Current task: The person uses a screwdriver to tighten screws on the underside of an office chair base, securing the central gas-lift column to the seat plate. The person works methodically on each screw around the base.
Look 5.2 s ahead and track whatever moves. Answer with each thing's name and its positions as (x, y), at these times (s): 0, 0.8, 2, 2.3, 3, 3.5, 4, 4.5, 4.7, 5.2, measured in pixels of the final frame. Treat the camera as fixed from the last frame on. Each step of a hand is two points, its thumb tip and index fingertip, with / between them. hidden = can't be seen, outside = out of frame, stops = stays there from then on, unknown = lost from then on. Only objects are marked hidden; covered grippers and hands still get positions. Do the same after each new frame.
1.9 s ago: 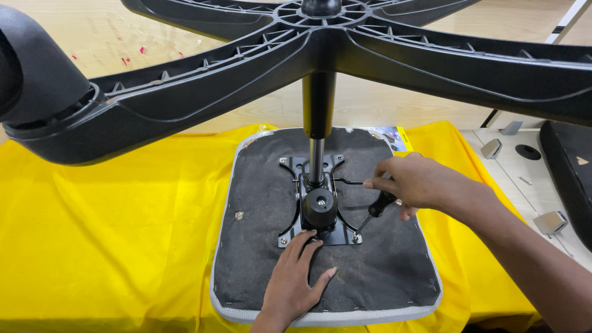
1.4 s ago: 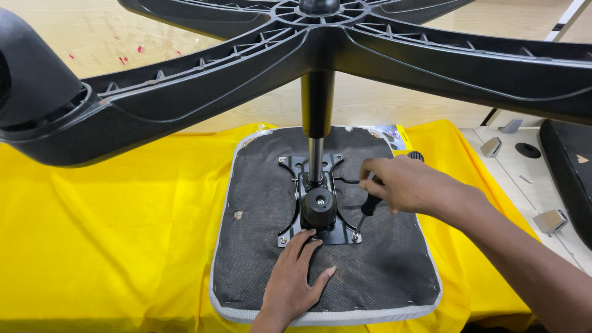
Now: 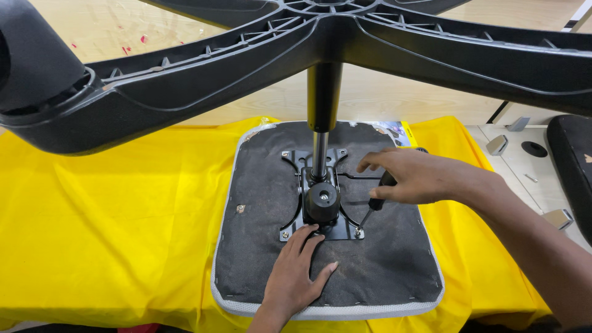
right hand: (366, 193)/(355, 165) (365, 176)/(369, 169) (373, 190)/(357, 171) (357, 173)/(368, 170) (356, 183)/(371, 170) (372, 201)/(352, 175) (368, 180)/(372, 167) (378, 194)/(366, 169) (372, 197)/(359, 170) (366, 181)/(372, 149)

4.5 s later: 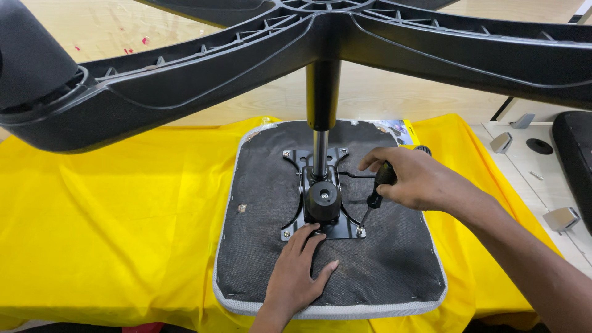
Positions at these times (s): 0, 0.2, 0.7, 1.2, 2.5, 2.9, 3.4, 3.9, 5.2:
right hand: (379, 193)/(367, 167) (373, 196)/(360, 168) (367, 179)/(373, 148) (372, 195)/(374, 176) (365, 186)/(368, 163) (372, 194)/(360, 170) (370, 188)/(373, 182) (370, 175)/(389, 177) (373, 187)/(370, 172)

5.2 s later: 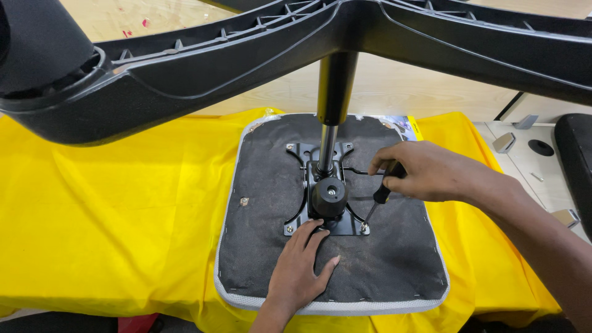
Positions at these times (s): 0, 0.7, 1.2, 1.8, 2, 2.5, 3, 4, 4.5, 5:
right hand: (380, 184)/(376, 169) (380, 177)/(376, 154) (371, 172)/(377, 163) (375, 173)/(378, 168) (380, 176)/(376, 152) (375, 179)/(382, 168) (368, 177)/(394, 179) (373, 185)/(379, 172) (365, 160)/(378, 156) (390, 176)/(381, 155)

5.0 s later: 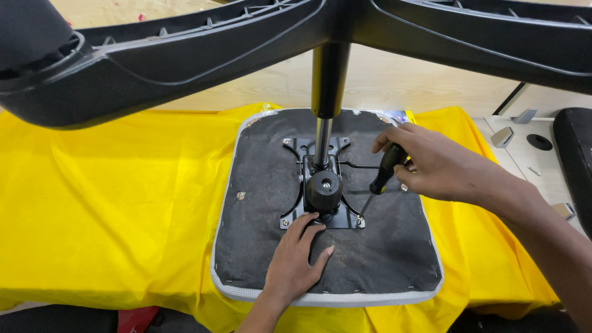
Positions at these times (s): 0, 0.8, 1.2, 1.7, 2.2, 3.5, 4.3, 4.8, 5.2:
black-handled screwdriver: (378, 184) (382, 188) (376, 189) (376, 186) (376, 186) (380, 183) (383, 185) (379, 185) (393, 173)
left hand: (330, 250)/(321, 227) (358, 219)/(358, 213) (359, 218)/(355, 217) (362, 219)/(362, 203) (372, 203)/(372, 196) (360, 225)/(356, 216) (359, 222)/(355, 215) (358, 224)/(357, 218) (357, 220)/(354, 219)
right hand: (385, 170)/(377, 149) (375, 173)/(387, 158) (371, 176)/(383, 158) (386, 182)/(378, 155) (385, 182)/(368, 153) (378, 163)/(386, 151) (379, 173)/(392, 159) (389, 184)/(372, 158) (410, 179)/(417, 170)

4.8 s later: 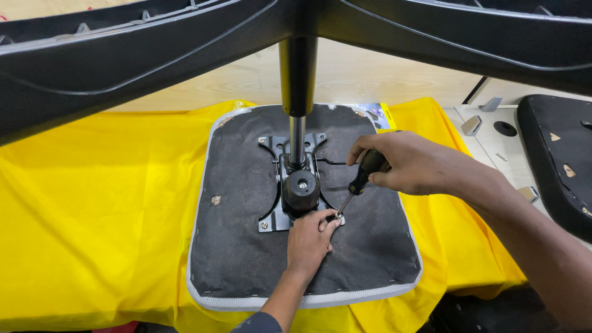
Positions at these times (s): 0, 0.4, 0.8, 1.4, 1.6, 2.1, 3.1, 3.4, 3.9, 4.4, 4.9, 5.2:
black-handled screwdriver: (358, 184) (372, 171) (377, 215) (369, 217) (371, 214) (386, 208) (406, 221) (410, 233) (424, 235) (435, 234) (371, 243) (361, 237)
silver screw: (339, 216) (337, 214) (340, 212) (340, 190) (343, 191) (350, 195) (193, 241) (183, 230) (184, 210) (97, 252) stops
left hand: (339, 222)/(339, 216) (338, 219)/(336, 218) (342, 214)/(339, 212) (337, 216)/(327, 220) (345, 212)/(334, 201) (350, 199)/(339, 197) (197, 246)/(194, 243) (183, 232)/(181, 232) (192, 213)/(188, 213) (177, 262)/(167, 239) (214, 213)/(214, 209) (257, 238)/(250, 223)
right hand: (367, 183)/(350, 157) (388, 176)/(395, 166) (399, 218)/(391, 217) (379, 215)/(379, 225) (386, 213)/(384, 222) (399, 210)/(395, 220) (415, 224)/(418, 228) (409, 245)/(420, 245) (421, 246)/(432, 250) (429, 246)/(440, 250) (371, 257)/(384, 251) (364, 259)/(376, 242)

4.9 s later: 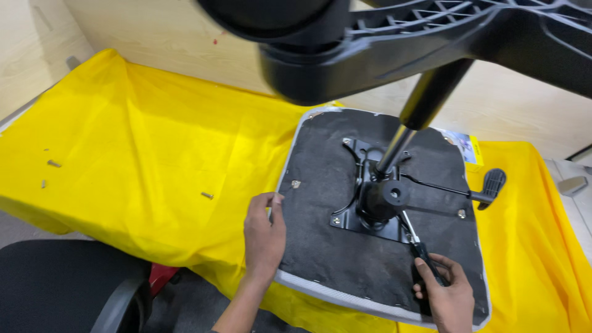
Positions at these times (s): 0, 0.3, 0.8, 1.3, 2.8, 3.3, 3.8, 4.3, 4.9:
black-handled screwdriver: (420, 251) (415, 242) (356, 212) (339, 209) (326, 199) (322, 201) (332, 198) (324, 205) (337, 201)
left hand: (278, 206)/(277, 202) (315, 233)/(309, 218) (320, 237)/(312, 216) (313, 234)/(313, 217) stops
right hand: (420, 264)/(432, 260) (418, 264)/(430, 249) (362, 214)/(378, 187) (347, 205)/(361, 182) (322, 188)/(330, 161) (324, 196)/(332, 172) (321, 183)/(336, 177) (319, 201)/(314, 175) (351, 196)/(339, 187)

